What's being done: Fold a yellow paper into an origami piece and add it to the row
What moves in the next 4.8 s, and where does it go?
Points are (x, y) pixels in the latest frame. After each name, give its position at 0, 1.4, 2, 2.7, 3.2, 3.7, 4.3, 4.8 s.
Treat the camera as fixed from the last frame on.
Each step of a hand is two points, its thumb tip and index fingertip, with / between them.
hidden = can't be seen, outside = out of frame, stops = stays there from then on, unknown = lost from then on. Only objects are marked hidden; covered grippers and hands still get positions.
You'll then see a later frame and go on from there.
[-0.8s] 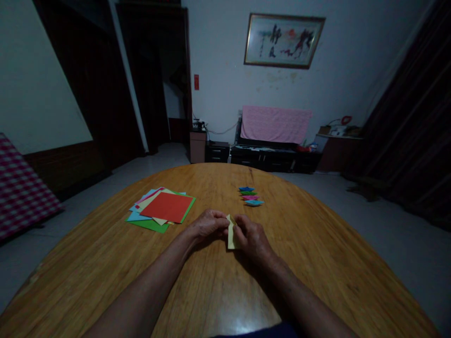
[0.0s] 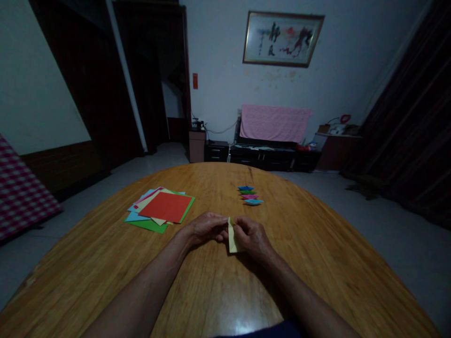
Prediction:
folded yellow paper: (233, 240) (236, 244) (239, 249) (238, 249) (238, 248) (241, 242) stops
left hand: (230, 220)/(231, 229) (231, 226)/(227, 230) (234, 226)/(229, 234) (234, 225)/(229, 232) (233, 225)/(231, 227) (235, 220)/(238, 223) (236, 223)/(236, 226) (236, 222)/(234, 225)

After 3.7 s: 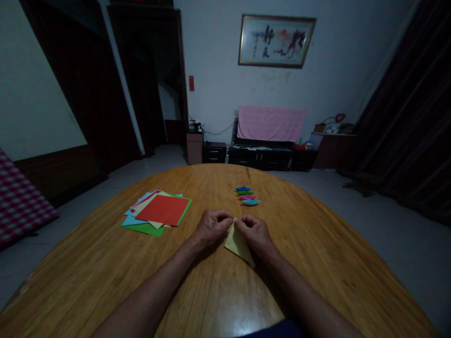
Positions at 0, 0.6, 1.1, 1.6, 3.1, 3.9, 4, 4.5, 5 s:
folded yellow paper: (238, 243) (237, 247) (238, 244) (238, 245) (238, 233) (242, 243) (239, 238) (238, 246) (236, 247)
right hand: (236, 220)/(237, 227) (233, 222)/(236, 230) (231, 223)/(234, 230) (230, 223)/(234, 231) (237, 219)/(237, 224) (232, 227)/(226, 239) (233, 227)/(228, 237) (234, 228)/(233, 235) (233, 230)/(233, 236)

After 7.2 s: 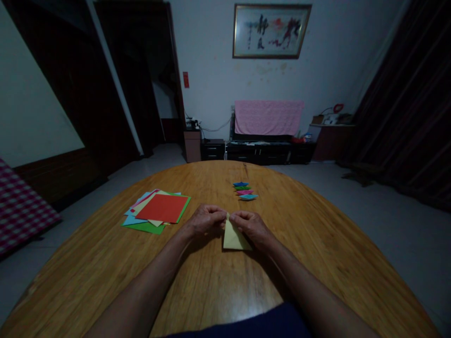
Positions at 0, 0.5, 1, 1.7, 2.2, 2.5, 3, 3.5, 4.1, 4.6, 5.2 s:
left hand: (229, 216)/(226, 221) (227, 218)/(225, 221) (226, 217)/(226, 219) (227, 221)/(226, 223) (229, 219)/(228, 221) (230, 218)/(228, 221) (231, 213)/(233, 214) (234, 215)/(234, 215) (230, 213)/(229, 213) (230, 215)/(230, 216) (230, 217)/(229, 219)

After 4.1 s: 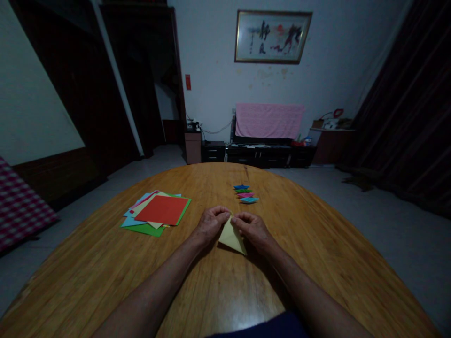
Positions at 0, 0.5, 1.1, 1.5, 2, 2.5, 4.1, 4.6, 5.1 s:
folded yellow paper: (231, 237) (232, 238) (231, 241) (229, 234) (232, 238) (233, 238) (228, 218) (227, 219) (230, 237)
left hand: (231, 216)/(230, 216) (232, 218)/(231, 220) (231, 221)/(230, 222) (226, 216)/(224, 219) (228, 212)/(225, 215) (228, 210)/(226, 215) (229, 223)/(231, 204) (225, 224)/(233, 210) (226, 227)/(231, 211)
right hand: (231, 219)/(233, 223) (231, 219)/(234, 224) (229, 222)/(233, 228) (230, 225)/(231, 228) (234, 218)/(224, 228) (235, 224)/(222, 226) (225, 227)/(227, 212) (229, 229)/(223, 209) (235, 230)/(226, 226)

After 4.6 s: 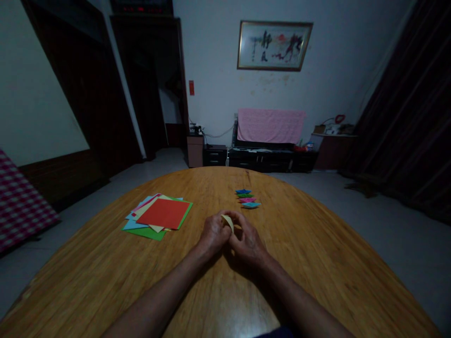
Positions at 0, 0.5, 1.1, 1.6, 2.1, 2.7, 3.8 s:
folded yellow paper: (229, 224) (231, 242) (233, 245) (232, 236) (237, 235) (239, 233) (234, 231)
left hand: (226, 229)/(234, 215) (227, 232)/(233, 216) (227, 237)/(237, 225) (226, 231)/(234, 211) (237, 230)/(241, 211) (229, 237)/(237, 215) (231, 223)/(232, 225)
right hand: (230, 234)/(225, 214) (237, 236)/(228, 231) (240, 241)/(231, 234) (239, 241)/(234, 220) (237, 220)/(232, 227) (240, 223)/(238, 217) (239, 217)/(236, 219)

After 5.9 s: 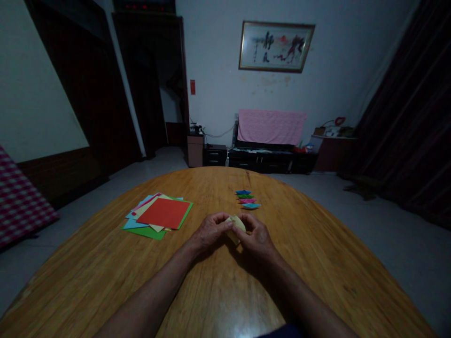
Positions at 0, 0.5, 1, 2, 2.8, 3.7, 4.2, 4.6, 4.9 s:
folded yellow paper: (235, 228) (234, 234) (236, 238) (234, 226) (230, 234) (232, 225) (230, 227) (227, 238) (229, 243)
left hand: (236, 224)/(235, 223) (236, 224)/(237, 226) (238, 225)/(239, 231) (232, 223)/(234, 221) (233, 223)/(233, 224) (229, 220)/(229, 220) (229, 219)/(228, 221) (231, 223)/(231, 226) (231, 228)/(231, 233)
right hand: (233, 227)/(234, 222) (235, 225)/(234, 222) (238, 221)/(239, 225) (236, 228)/(234, 226) (235, 227)/(231, 228) (237, 227)/(233, 228) (237, 226)/(231, 227) (233, 228)/(229, 232) (234, 231)/(235, 238)

